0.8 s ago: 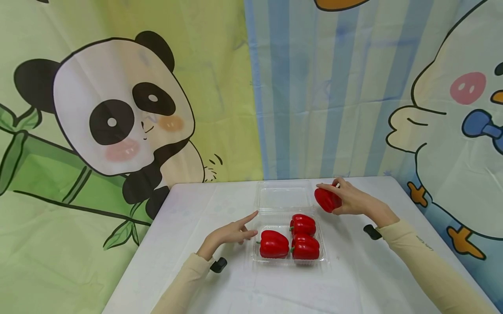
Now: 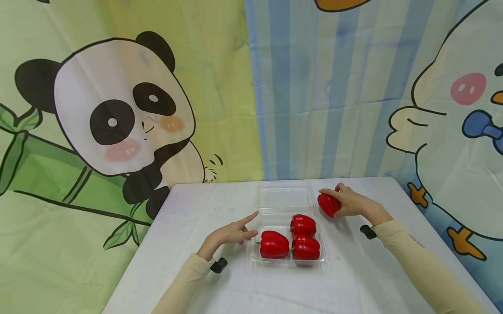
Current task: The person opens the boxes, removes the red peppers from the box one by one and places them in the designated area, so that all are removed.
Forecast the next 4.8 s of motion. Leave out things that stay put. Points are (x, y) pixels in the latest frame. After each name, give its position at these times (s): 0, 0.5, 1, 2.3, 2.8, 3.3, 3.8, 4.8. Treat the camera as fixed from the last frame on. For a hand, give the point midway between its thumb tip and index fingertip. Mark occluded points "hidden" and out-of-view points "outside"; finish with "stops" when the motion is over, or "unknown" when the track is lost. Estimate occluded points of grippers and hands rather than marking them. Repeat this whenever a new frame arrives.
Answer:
right hand: (327, 206) (326, 209) (326, 209) (325, 206) (325, 206) (321, 206) (315, 206) (301, 230)

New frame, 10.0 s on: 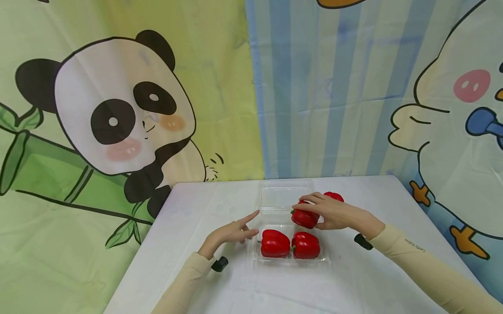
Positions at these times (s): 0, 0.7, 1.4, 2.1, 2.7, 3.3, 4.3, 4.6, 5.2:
red bell pepper: (306, 215) (310, 213) (316, 212) (322, 210) (328, 210) (335, 210) (345, 209) (347, 210) (351, 210)
right hand: (304, 221) (308, 219) (316, 217) (323, 214) (329, 214) (334, 212) (344, 212) (346, 213) (351, 214)

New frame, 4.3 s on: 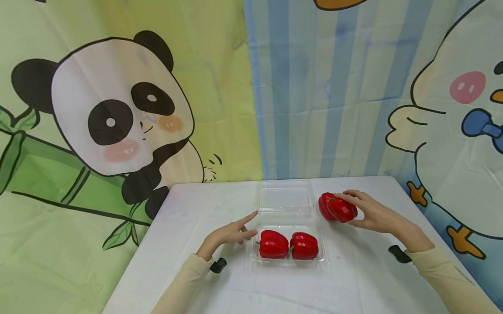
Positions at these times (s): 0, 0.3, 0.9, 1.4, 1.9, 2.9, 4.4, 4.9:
red bell pepper: (343, 209) (345, 210) (349, 210) (353, 210) stops
right hand: (342, 213) (344, 214) (349, 214) (352, 214) stops

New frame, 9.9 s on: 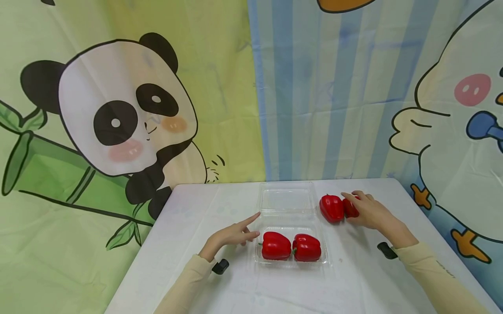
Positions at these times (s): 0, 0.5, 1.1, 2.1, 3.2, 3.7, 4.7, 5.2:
right hand: (344, 209) (338, 212) (332, 216) (318, 219) (305, 222) (297, 227) (281, 241) (277, 247)

